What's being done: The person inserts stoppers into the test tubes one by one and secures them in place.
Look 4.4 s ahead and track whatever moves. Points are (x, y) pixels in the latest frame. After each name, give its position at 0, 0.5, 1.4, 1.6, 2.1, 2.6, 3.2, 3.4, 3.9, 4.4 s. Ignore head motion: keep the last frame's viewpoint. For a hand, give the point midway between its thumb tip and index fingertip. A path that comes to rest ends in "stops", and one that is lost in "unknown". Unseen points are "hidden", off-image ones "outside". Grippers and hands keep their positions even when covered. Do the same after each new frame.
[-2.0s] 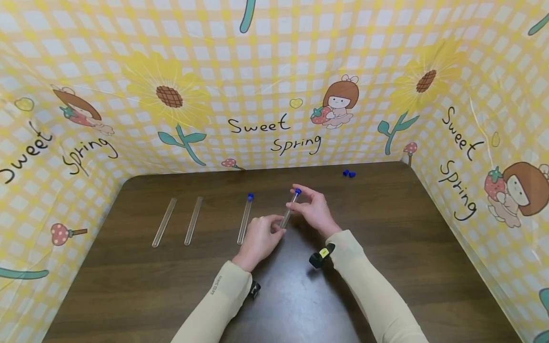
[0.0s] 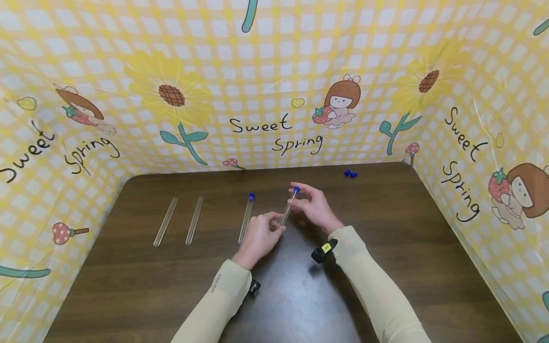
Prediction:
clear glass test tube: (288, 210) (284, 208) (264, 205) (260, 203) (249, 203) (238, 206) (232, 209) (231, 211) stops
blue stopper: (296, 190) (292, 188) (272, 184) (266, 183) (255, 182) (244, 184) (238, 187) stops
left hand: (276, 221) (271, 219) (253, 216) (249, 215) (239, 214) (230, 215) (222, 216) stops
right hand: (280, 191) (282, 190) (294, 187) (297, 187) (305, 186) (311, 186) (319, 185) (321, 184) (332, 178) (339, 175)

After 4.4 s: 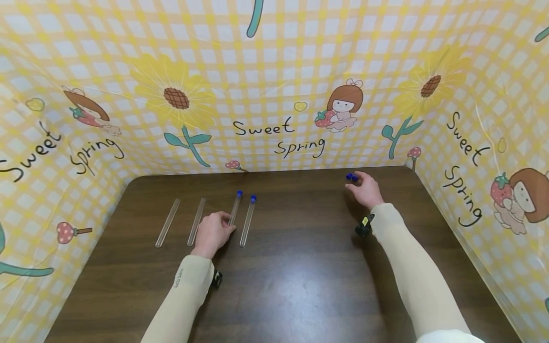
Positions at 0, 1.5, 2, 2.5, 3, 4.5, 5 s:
left hand: (224, 221) (225, 220) (225, 220) (222, 218) (219, 213) (196, 214) (185, 220)

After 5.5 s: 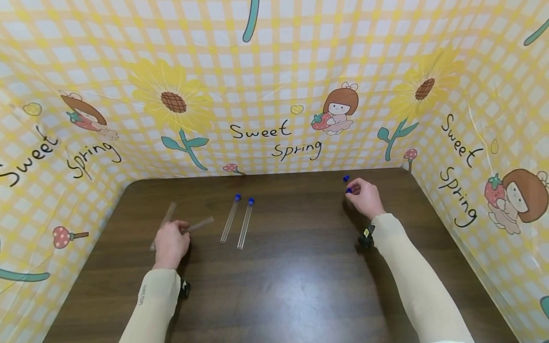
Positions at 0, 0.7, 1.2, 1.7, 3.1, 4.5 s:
clear glass test tube: (194, 228) (192, 227) (194, 219) (199, 217) (223, 205) (258, 210)
blue stopper: (349, 191) (350, 192) (351, 192) (351, 192) (346, 191) (336, 188)
left hand: (180, 228) (181, 228) (186, 222) (190, 218) (214, 210) (248, 217)
right hand: (337, 191) (338, 192) (339, 192) (340, 193) (334, 192) (325, 188)

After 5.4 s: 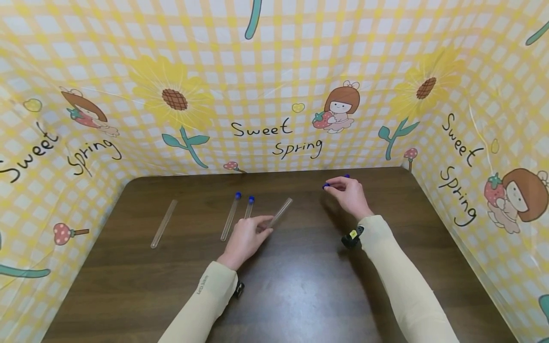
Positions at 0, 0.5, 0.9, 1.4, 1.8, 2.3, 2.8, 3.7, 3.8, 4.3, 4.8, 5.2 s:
clear glass test tube: (277, 216) (280, 216) (281, 216) (284, 216) (285, 214) stops
blue stopper: (327, 185) (318, 186) (312, 188) (306, 193) (302, 195) (301, 197) (298, 195) stops
right hand: (316, 185) (309, 185) (303, 186) (297, 189) (292, 192) (290, 193) (289, 191) (283, 195) (283, 195) (282, 197) (283, 194) (284, 192)

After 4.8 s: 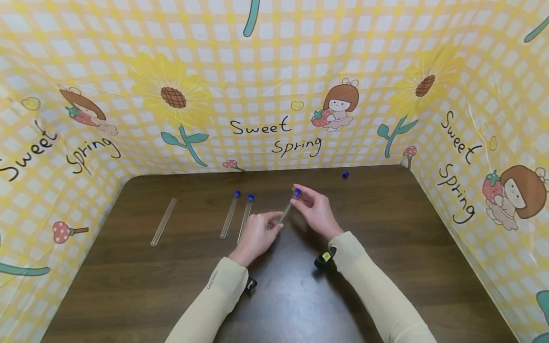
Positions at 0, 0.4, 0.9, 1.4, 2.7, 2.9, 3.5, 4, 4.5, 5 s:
clear glass test tube: (287, 211) (287, 210) (287, 210) (288, 210) (274, 205) (270, 205) (257, 203) (247, 200) (234, 197) (218, 198)
blue stopper: (297, 191) (298, 191) (299, 191) (298, 191) (283, 186) (281, 186) (267, 184) (257, 180) (242, 177) (225, 177)
left hand: (274, 218) (274, 217) (275, 217) (275, 217) (261, 212) (258, 213) (246, 211) (237, 209) (223, 206) (211, 205)
right hand: (283, 193) (283, 191) (284, 190) (283, 191) (298, 185) (301, 184) (311, 184) (322, 180) (330, 176) (334, 174)

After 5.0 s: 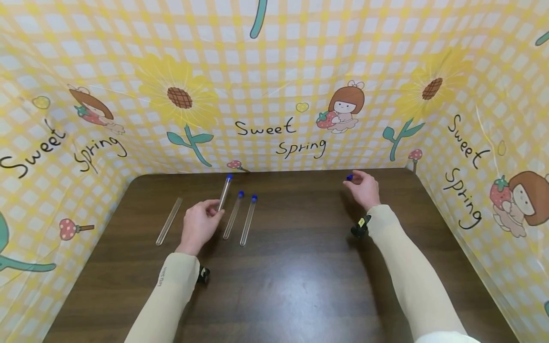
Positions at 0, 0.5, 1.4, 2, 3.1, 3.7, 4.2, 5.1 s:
clear glass test tube: (222, 198) (216, 200) (218, 207) (217, 207) (213, 209) stops
blue stopper: (229, 177) (223, 180) (226, 189) (226, 188) (217, 188) stops
left hand: (215, 205) (207, 206) (208, 210) (209, 211) (206, 209) (204, 208) (201, 207) (189, 207)

